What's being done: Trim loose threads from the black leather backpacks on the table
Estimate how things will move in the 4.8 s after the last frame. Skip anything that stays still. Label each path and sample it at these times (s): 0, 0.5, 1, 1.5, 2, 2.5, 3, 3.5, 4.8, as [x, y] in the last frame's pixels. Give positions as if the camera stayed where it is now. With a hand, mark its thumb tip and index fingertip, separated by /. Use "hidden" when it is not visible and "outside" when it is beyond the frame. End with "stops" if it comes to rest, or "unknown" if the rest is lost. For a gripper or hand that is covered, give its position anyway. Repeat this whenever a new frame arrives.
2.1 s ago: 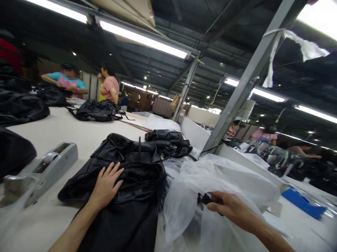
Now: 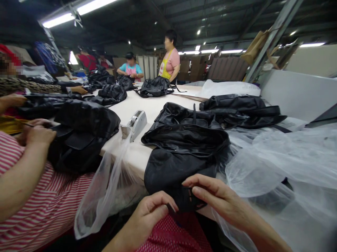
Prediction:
black plastic buckle: [194, 197] [187, 199] [186, 199] [188, 199] [193, 195] [175, 216] [183, 214] [172, 224] [168, 213]
left hand: [172, 206]/[176, 217] [166, 222]/[172, 231] [162, 240]/[170, 244] [162, 245]/[171, 247] [167, 229]/[173, 237] [172, 221]/[170, 225] [170, 220]/[168, 222] [172, 230]/[174, 218] [157, 233]/[163, 238]
right hand: [191, 189]/[183, 191] [182, 193]/[180, 197] [182, 191]/[181, 196] [184, 190]/[182, 193] [189, 188]/[188, 191] [179, 205]/[177, 207] [180, 204]/[182, 205] [175, 212]/[173, 215] [174, 214]/[168, 209]

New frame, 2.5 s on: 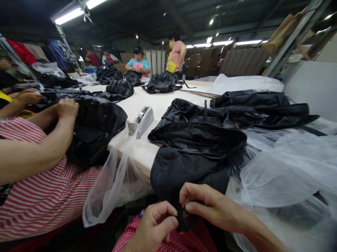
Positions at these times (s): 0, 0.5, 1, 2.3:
black plastic buckle: [182, 218] [191, 219] [178, 226] [174, 214]
left hand: [178, 223]/[176, 227] [176, 222]/[174, 223] [178, 233]/[181, 221] [163, 235]/[169, 241]
right hand: [187, 208]/[184, 209] [188, 207]/[190, 208] [181, 214]/[179, 217] [180, 215]/[174, 209]

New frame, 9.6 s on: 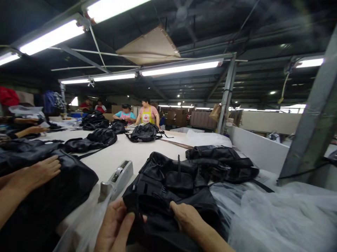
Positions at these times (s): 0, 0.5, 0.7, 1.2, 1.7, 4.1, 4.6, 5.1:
black leather backpack: [171, 200] [167, 193] [167, 194] [169, 197] [168, 199] [151, 109] [145, 119] [146, 138]

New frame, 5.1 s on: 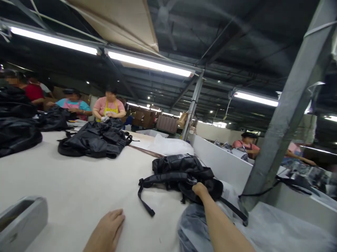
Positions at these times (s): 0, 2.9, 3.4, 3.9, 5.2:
black leather backpack: [185, 178] hidden outside outside outside

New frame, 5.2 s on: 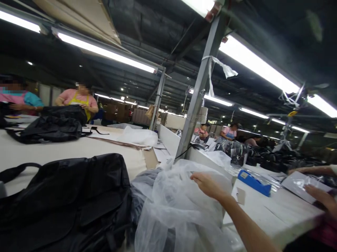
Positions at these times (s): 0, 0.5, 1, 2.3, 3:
black leather backpack: [74, 206] [74, 206] [74, 206] [74, 206] [67, 220]
translucent plastic bag: [176, 206] [174, 200] [120, 247] outside outside
right hand: [194, 177]/[191, 181] [186, 177]/[186, 182] [115, 207]/[128, 218] outside [77, 223]/[78, 222]

